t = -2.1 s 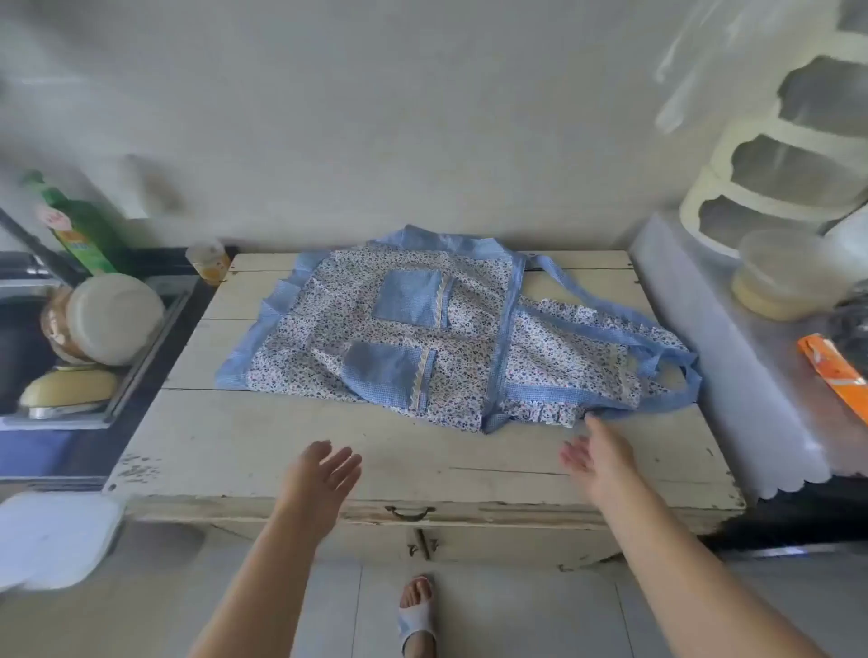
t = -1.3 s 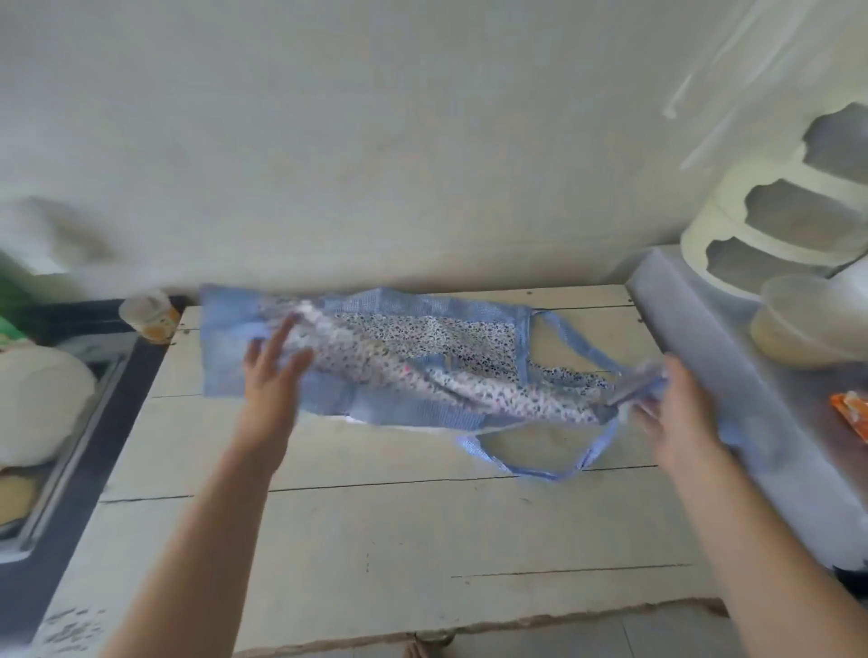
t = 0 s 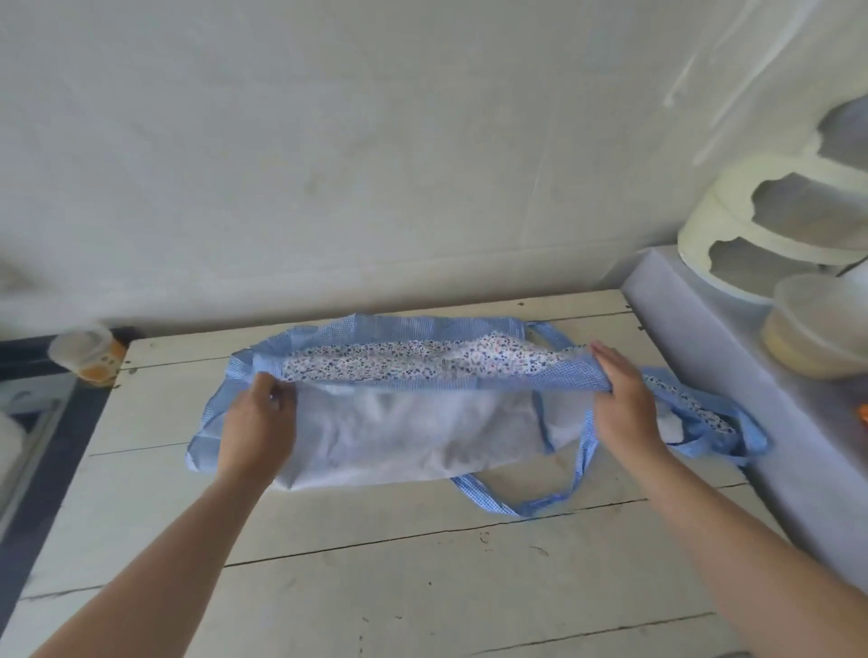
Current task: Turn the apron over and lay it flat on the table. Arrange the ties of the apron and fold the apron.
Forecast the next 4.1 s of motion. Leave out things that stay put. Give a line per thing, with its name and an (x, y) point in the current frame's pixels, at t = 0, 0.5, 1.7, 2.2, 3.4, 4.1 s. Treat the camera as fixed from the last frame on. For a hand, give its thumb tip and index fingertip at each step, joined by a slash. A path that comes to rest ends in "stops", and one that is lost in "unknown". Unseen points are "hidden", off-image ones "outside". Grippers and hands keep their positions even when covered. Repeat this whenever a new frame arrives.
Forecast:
blue floral apron: (441, 404) (582, 491) (441, 491) (396, 444) (402, 525) (387, 499)
left hand: (280, 387)/(283, 400) (234, 581)/(130, 474) (131, 241)/(150, 262) (288, 381)/(254, 349) outside/(305, 639) (363, 583)/(373, 539)
right hand: (610, 394)/(591, 348) outside/(856, 288) (669, 213)/(670, 227) (454, 375)/(469, 339) (563, 587)/(561, 588) (655, 502)/(683, 494)

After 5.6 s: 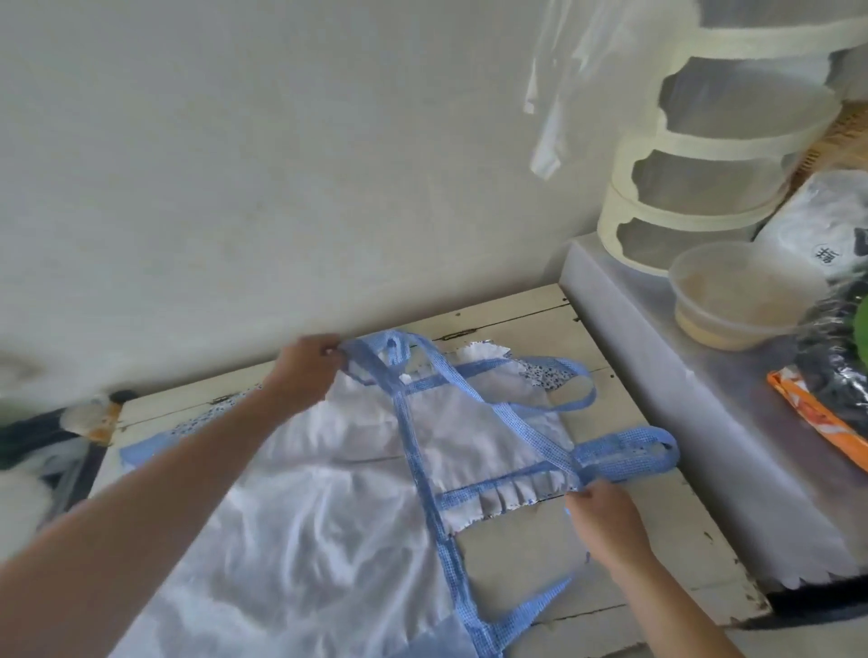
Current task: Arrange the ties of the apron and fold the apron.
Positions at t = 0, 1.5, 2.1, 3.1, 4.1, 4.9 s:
blue floral apron: (373, 495) (330, 497) (318, 529) (322, 539) (310, 557) (258, 554)
left hand: (335, 360)/(345, 375) (415, 422)/(421, 420) (404, 551)/(389, 560) (370, 624)/(366, 624) outside/(391, 618) (281, 578)/(285, 576)
right hand: (578, 501)/(589, 516) (605, 434)/(597, 415) (553, 478)/(554, 434) (577, 462)/(603, 444) (524, 428)/(518, 415) (344, 571)/(362, 516)

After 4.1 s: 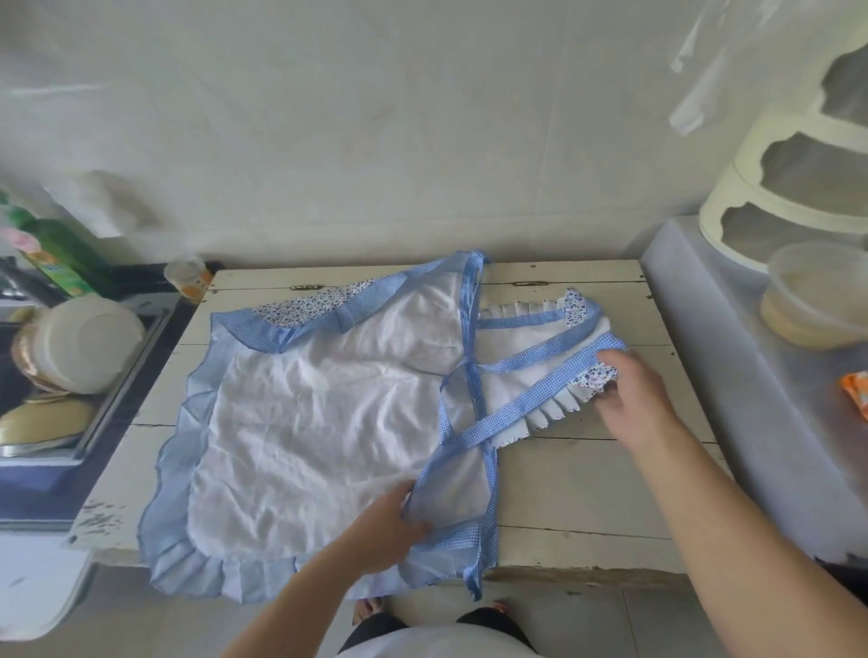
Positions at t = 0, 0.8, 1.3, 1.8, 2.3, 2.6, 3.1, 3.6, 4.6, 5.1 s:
blue floral apron: (373, 421) (317, 413) (322, 407) (325, 406) (329, 395) (340, 394) (349, 383) (313, 366) (314, 341) (286, 388)
left hand: (430, 525)/(429, 490) (338, 436)/(341, 436) (331, 350)/(334, 357) (361, 412)/(369, 396) (348, 380)/(349, 354) (343, 391)/(357, 364) (285, 357)/(301, 317) (232, 261)/(239, 271) (239, 228)/(245, 237) (194, 269)/(201, 270)
right hand: (592, 360)/(589, 347) (399, 440)/(416, 407) (370, 414)/(380, 371) (466, 378)/(467, 372) (452, 295)/(455, 300) (468, 292)/(477, 289) (462, 280)/(479, 277) (412, 290)/(407, 299) (424, 253)/(422, 253) (421, 293)/(391, 266)

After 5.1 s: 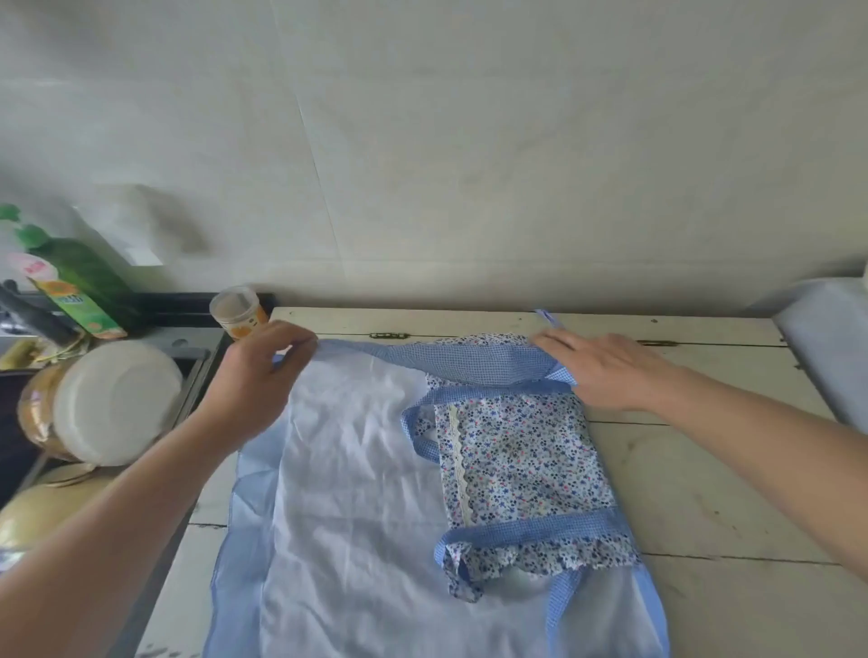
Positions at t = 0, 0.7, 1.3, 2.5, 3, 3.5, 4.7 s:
blue floral apron: (427, 509) (416, 553) (411, 558) (447, 616) (475, 654) (422, 522) (406, 493)
left hand: (309, 345)/(319, 346) (320, 537)/(337, 486) (306, 503)/(321, 492) outside outside (301, 519)/(313, 529) (522, 529)/(496, 492)
right hand: (574, 373)/(533, 335) (722, 550)/(685, 524) (791, 641)/(768, 627) outside outside (581, 549)/(594, 537) (560, 539)/(579, 528)

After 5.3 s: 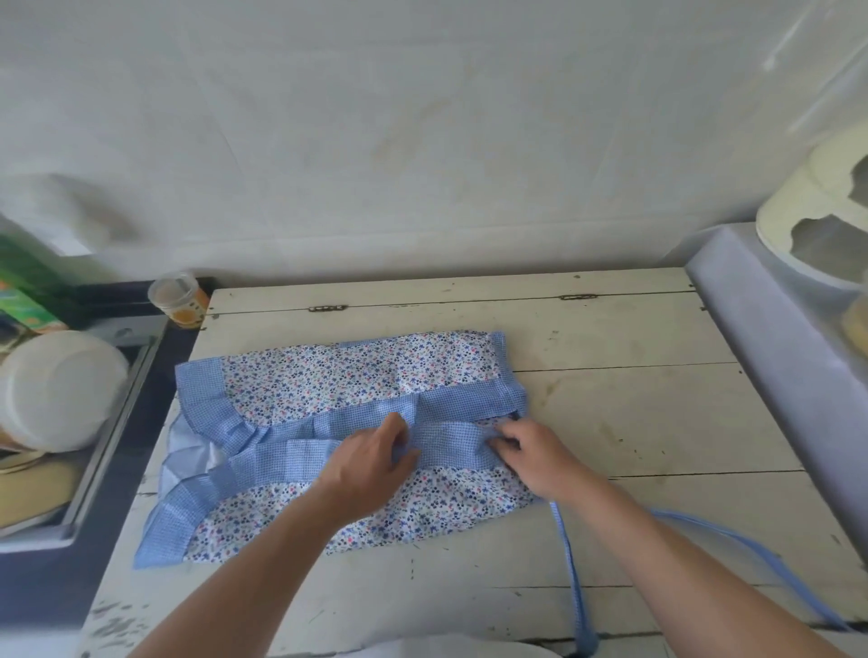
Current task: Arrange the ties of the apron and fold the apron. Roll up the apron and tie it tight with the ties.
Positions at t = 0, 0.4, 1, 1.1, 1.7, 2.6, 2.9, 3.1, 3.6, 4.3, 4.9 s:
blue floral apron: (339, 441) (354, 444) (334, 439) (334, 439) (337, 435) (362, 487) (356, 492) (355, 504) (364, 503) (336, 490) (359, 490)
left hand: (417, 448)/(403, 446) (281, 449)/(270, 461) (407, 494)/(403, 449) (411, 496)/(404, 444) (341, 542)/(363, 475) (260, 429)/(257, 435) (252, 470)/(258, 459) (270, 466)/(251, 477) (177, 556)/(187, 543) (387, 477)/(362, 435) (280, 497)/(254, 463)
right hand: (490, 441)/(495, 456) (492, 421)/(494, 428) (495, 432)/(499, 394) (499, 420)/(502, 384) (504, 472)/(486, 439) (517, 420)/(526, 429) (505, 405)/(515, 412) (498, 423)/(493, 423) (499, 411)/(502, 410) (509, 406)/(496, 396) (459, 443)/(472, 402)

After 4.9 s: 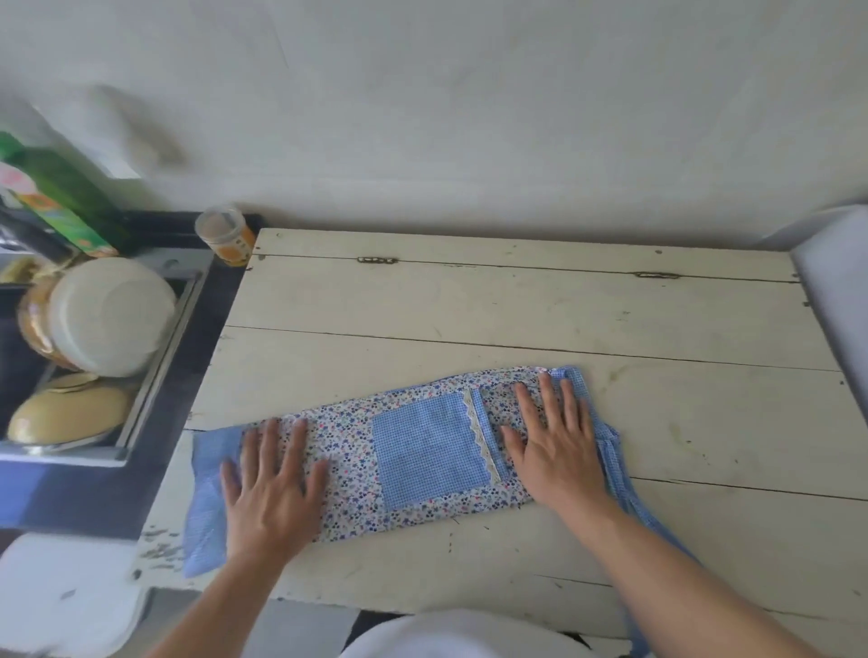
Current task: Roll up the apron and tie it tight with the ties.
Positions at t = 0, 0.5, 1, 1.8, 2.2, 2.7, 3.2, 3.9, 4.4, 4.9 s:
blue floral apron: (400, 459) (397, 458) (370, 452) (416, 461) (400, 458) (404, 456) (415, 448) (373, 489) (437, 544) (453, 518)
left hand: (321, 456)/(295, 416) (315, 460)/(304, 418) (412, 475)/(414, 438) (524, 476)/(522, 425) (524, 474)/(521, 425) (530, 475)/(524, 422) (258, 557)/(266, 504) (257, 599)/(255, 596) (368, 527)/(413, 527) (425, 510)/(436, 519)
right hand: (509, 424)/(526, 381) (515, 402)/(528, 360) (599, 469)/(648, 433) (740, 237)/(725, 231) (649, 505)/(662, 492) (816, 389)/(792, 377) (443, 539)/(426, 532) (305, 585)/(315, 569) (440, 593)/(455, 565) (497, 497)/(511, 534)

